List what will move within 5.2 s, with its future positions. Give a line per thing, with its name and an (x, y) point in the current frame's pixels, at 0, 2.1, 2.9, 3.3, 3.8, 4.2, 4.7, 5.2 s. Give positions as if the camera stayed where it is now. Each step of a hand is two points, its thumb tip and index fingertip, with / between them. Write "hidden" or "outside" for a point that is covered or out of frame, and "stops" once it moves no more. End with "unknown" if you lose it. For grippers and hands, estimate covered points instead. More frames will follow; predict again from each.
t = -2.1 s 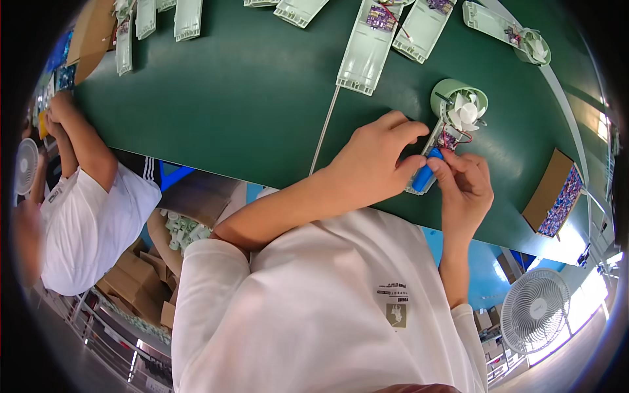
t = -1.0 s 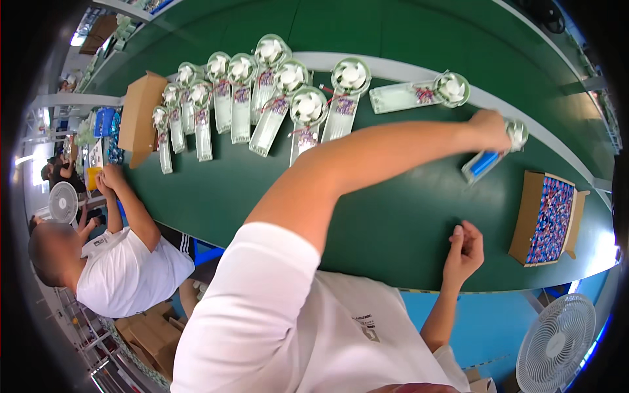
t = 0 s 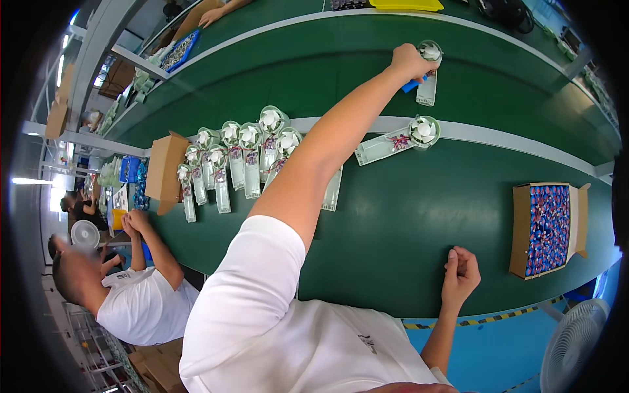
mint green handheld fan housing: (429, 72) (381, 69) (359, 67) (347, 65) (336, 66) (331, 64) (317, 64) (310, 65)
blue cylindrical battery: (412, 84) (382, 81) (358, 82) (346, 83) (332, 84) (329, 72) (319, 77) (314, 81)
left hand: (438, 69)/(421, 71) (393, 86)/(373, 82) (366, 74)/(348, 79) (351, 69)/(334, 74) (338, 72)/(327, 76) (337, 68)/(322, 77) (329, 69)/(310, 74) (320, 75)/(310, 77)
right hand: (455, 251)/(454, 250) (452, 252)/(454, 251) (454, 251)/(454, 249) (453, 252)/(455, 250) (454, 251)/(456, 250) (455, 251)/(456, 249) (456, 249)/(455, 247) (340, 94)/(343, 94)

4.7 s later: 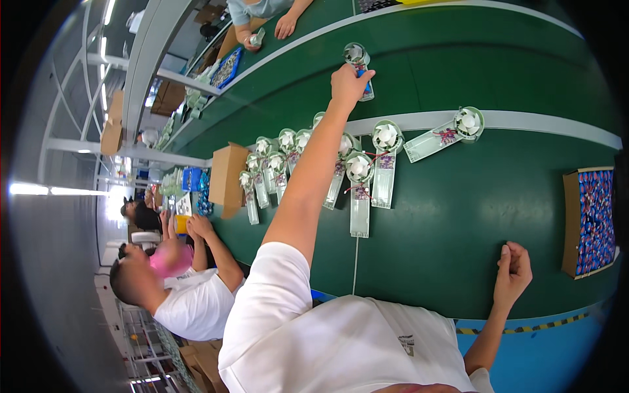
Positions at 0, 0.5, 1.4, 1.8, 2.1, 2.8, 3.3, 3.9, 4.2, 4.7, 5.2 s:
mint green handheld fan housing: (361, 70) (354, 72) (330, 79) (317, 91) (317, 91) hidden hidden hidden hidden hidden hidden
blue cylindrical battery: (365, 82) (360, 86) (338, 95) (318, 97) (318, 97) hidden hidden hidden hidden hidden hidden
mint green handheld fan housing: (445, 136) (445, 136) (445, 136) (445, 136) (455, 193) (447, 249) (460, 246) (455, 258) (444, 257) stops
left hand: (373, 73)/(356, 80) (365, 80)/(357, 83) (349, 81)/(345, 85) (380, 124)/(369, 123) (409, 245)/(402, 234) (450, 272)/(439, 265) (457, 268)/(451, 265) (449, 269)/(442, 266) (447, 274)/(433, 246) (442, 274)/(434, 272) (445, 275)/(438, 272)
right hand: (507, 247)/(507, 245) (383, 96)/(387, 96) (352, 95)/(358, 93) (445, 99)/(459, 86) (467, 170)/(468, 149) (463, 259)/(461, 260) (477, 251)/(474, 247) (478, 248)/(475, 253) (470, 256)/(468, 253) (467, 252)/(469, 248) (463, 253)/(466, 252)

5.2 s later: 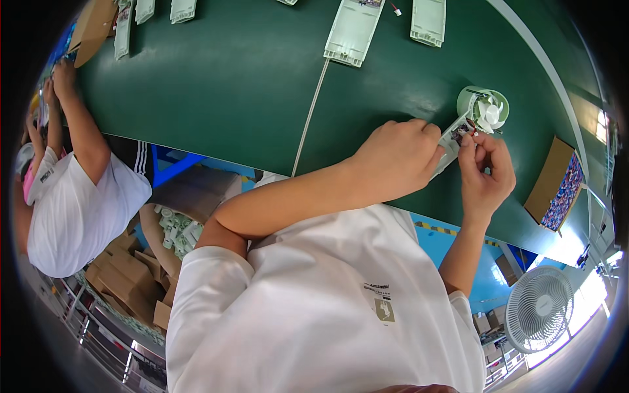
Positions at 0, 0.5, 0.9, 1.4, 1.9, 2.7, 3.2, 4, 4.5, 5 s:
mint green handheld fan housing: (462, 133) (461, 132) (460, 130) (464, 129) (471, 131) (470, 139) (470, 139) (467, 137) (467, 134) (439, 127)
left hand: (437, 154)/(423, 146) (437, 154)/(423, 148) (441, 156)/(426, 150) (440, 161)/(427, 151) (458, 156)/(469, 142) (454, 163)/(442, 138) (458, 157)/(439, 149) (454, 151)/(443, 144) (450, 143)/(439, 132) (409, 137)/(406, 109)
right hand: (467, 135)/(473, 136) (473, 138)/(478, 140) (467, 137)/(472, 138) (465, 138)/(471, 140) (481, 149)/(462, 147) (481, 155)/(474, 149) (482, 149)/(478, 143) (478, 144)/(477, 138) (482, 143)/(478, 130) (554, 193)/(563, 201)

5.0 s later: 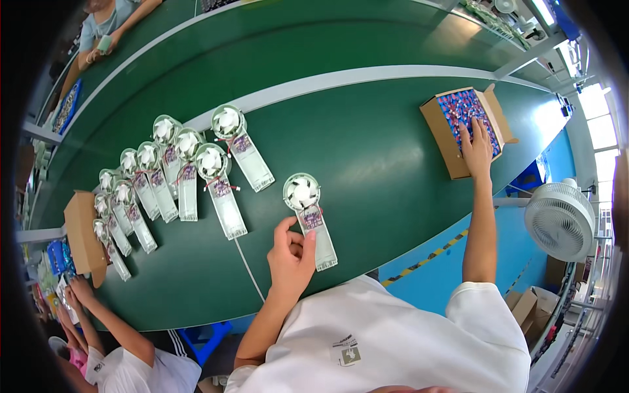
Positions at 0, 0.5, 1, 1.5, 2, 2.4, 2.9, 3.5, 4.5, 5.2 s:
mint green handheld fan housing: (311, 218) (313, 220) (313, 220) (313, 220) (313, 220) (313, 220) (323, 216) stops
blue cylindrical battery: hidden hidden (484, 92) (379, 243) (374, 268) (370, 247) (369, 215) (361, 228) (360, 235) (339, 243)
left hand: (311, 235)/(296, 220) (316, 236)/(301, 220) (315, 239)/(293, 218) (340, 251)/(330, 233) (343, 253)/(342, 246) (334, 246)/(332, 239) (335, 236)/(315, 233) (333, 233)/(316, 235) (348, 264)/(318, 224) (351, 265)/(315, 223)
right hand: (463, 127)/(477, 118) (445, 115)/(449, 112) (504, 93)/(495, 90) (356, 222)/(349, 208) (355, 244)/(347, 226) (350, 238)/(345, 232) (348, 214)/(348, 210) (336, 219)/(339, 216) (353, 239)/(351, 222) (344, 235)/(339, 219)

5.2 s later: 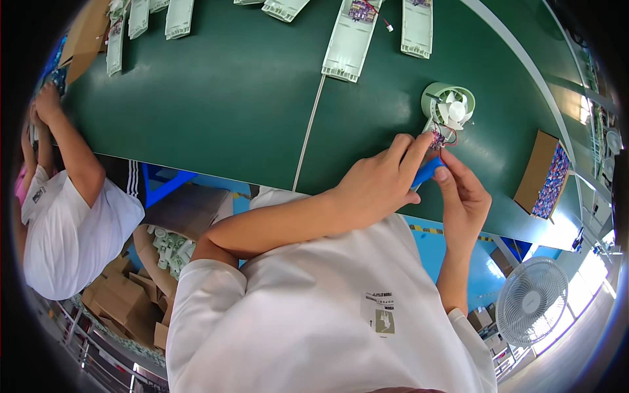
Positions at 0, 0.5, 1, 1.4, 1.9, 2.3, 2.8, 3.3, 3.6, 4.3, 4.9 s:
mint green handheld fan housing: (436, 138) (436, 137) (439, 136) (435, 138) (430, 136) (475, 113) outside hidden hidden hidden hidden
blue cylindrical battery: (426, 172) (426, 174) (425, 170) (421, 169) (415, 170) (463, 138) outside hidden hidden hidden hidden
mint green handheld fan housing: (418, 18) (418, 18) (418, 18) (418, 18) (418, 18) (418, 18) (418, 18) (418, 71) (426, 107) stops
left hand: (414, 200)/(428, 135) (413, 199)/(429, 135) (413, 199)/(427, 137) (413, 201)/(428, 139) (437, 142)/(420, 149) (479, 107)/(467, 110) outside (402, 124)/(401, 90) (403, 141)/(395, 113) (410, 123)/(410, 113) (420, 134)/(402, 112)
right hand: (439, 170)/(443, 150) (440, 169)/(439, 154) (425, 167)/(434, 150) (422, 166)/(444, 141) (416, 163)/(429, 145) (458, 157)/(478, 143) (454, 116)/(457, 103) (420, 107)/(421, 110) (444, 142)/(444, 133) (430, 117)/(422, 114) (437, 104)/(435, 105)

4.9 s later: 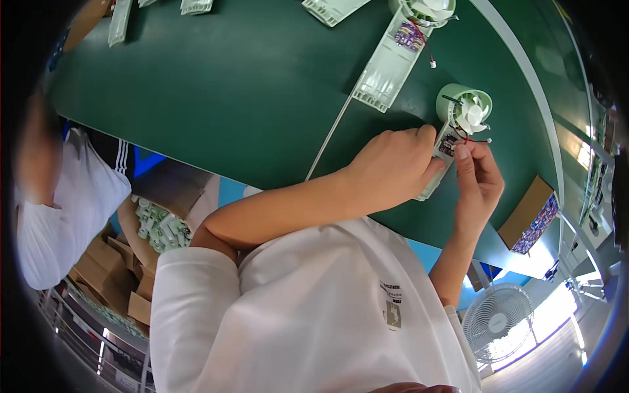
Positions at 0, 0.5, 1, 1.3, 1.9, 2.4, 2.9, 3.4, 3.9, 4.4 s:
mint green handheld fan housing: (450, 141) (451, 141) (450, 143) (450, 149) (453, 145) (454, 148) (449, 147) (451, 148) (454, 145) (433, 135)
left hand: (434, 168)/(422, 143) (436, 164)/(423, 149) (438, 162)/(426, 150) (427, 164)/(429, 123) (454, 166)/(462, 159) (442, 171)/(448, 166) (437, 163)/(424, 142) (439, 165)/(416, 155) (444, 162)/(421, 152) (409, 163)/(408, 134)
right hand: (459, 147)/(456, 145) (455, 148)/(459, 147) (448, 146)/(454, 146) (471, 169)/(463, 167) (460, 159)/(445, 160) (460, 161)/(450, 164) (465, 159)/(462, 153) (457, 159)/(461, 158) (460, 151)/(458, 138) (547, 211)/(553, 213)

